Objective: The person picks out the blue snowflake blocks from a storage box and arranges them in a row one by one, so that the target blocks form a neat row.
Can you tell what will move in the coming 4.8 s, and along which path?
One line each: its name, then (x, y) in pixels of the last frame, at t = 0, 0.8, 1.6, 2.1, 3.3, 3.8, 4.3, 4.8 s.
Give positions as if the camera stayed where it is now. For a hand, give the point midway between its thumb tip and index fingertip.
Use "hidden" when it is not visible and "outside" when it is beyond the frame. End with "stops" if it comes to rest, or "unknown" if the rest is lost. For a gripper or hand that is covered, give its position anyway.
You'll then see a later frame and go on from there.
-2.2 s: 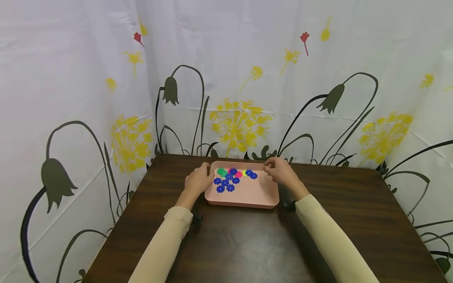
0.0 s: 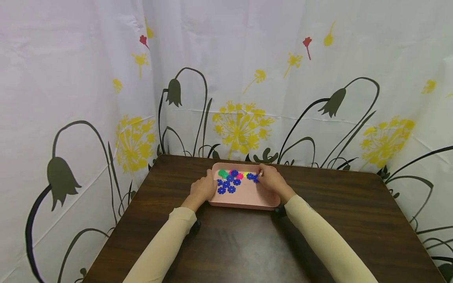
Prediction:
blue snowflake block: (256, 179) (262, 176) (283, 173) (285, 184) (286, 188) stops
right hand: (248, 175) (254, 173) (276, 171) (279, 181) (267, 167) (250, 167) (243, 175) (242, 177)

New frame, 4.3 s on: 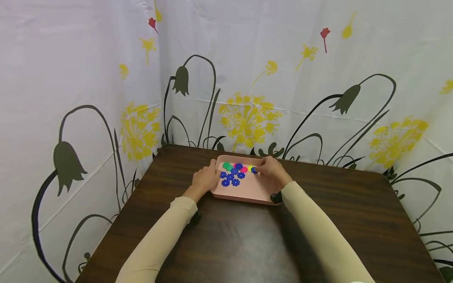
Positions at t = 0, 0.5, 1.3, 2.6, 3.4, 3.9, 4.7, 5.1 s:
blue snowflake block: (255, 170) (255, 170) (255, 171) (265, 168) (286, 166) (297, 168) (304, 183) (302, 185)
right hand: (248, 169) (246, 171) (247, 170) (258, 168) (281, 167) (293, 169) (298, 181) (295, 184)

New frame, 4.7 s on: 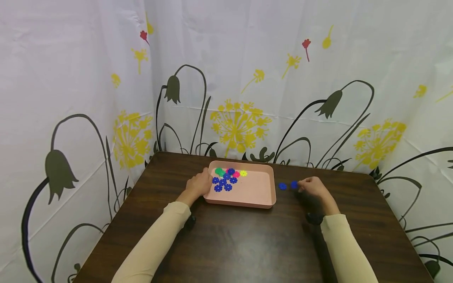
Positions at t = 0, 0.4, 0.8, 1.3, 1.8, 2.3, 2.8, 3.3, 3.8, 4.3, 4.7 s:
right hand: (289, 184) (287, 187) (285, 187) (288, 181) (268, 163) (241, 164) (228, 171) stops

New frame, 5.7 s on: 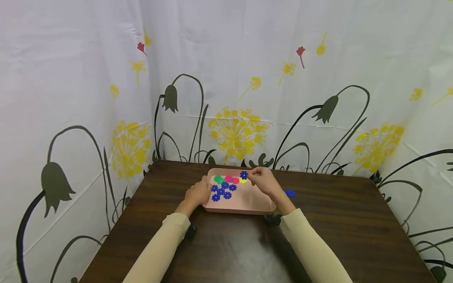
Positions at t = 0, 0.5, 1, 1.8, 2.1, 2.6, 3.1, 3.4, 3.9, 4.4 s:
blue snowflake block: (243, 175) (259, 174) (274, 173) (300, 185) (303, 191) (302, 194) stops
right hand: (240, 176) (255, 175) (269, 175) (294, 187) (297, 191) (294, 194) (294, 194) (294, 193) (293, 190) (269, 179)

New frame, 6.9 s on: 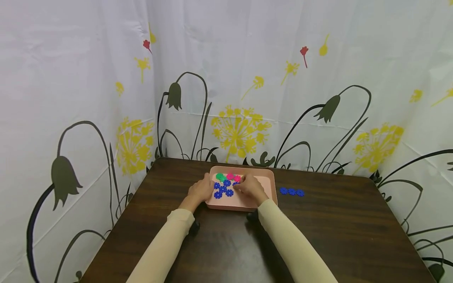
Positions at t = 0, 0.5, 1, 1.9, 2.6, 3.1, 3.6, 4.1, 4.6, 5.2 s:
blue snowflake block: (235, 185) (236, 185) (237, 187) (240, 186) (251, 184) (271, 180) (288, 183) (309, 188) (310, 192) (308, 193)
right hand: (229, 186) (231, 188) (232, 186) (235, 186) (245, 185) (264, 181) (283, 183) (301, 187) (303, 193) (302, 194)

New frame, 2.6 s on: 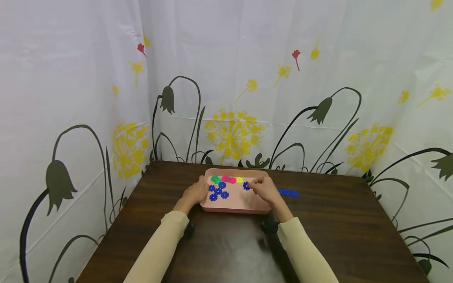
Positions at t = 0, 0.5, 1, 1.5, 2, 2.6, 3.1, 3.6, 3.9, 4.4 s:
blue snowflake block: (246, 186) (265, 181) (283, 183) (303, 188) (304, 192) stops
right hand: (241, 186) (259, 182) (277, 183) (296, 187) (298, 193) (296, 194) (298, 191) (295, 185) (282, 178) (254, 173)

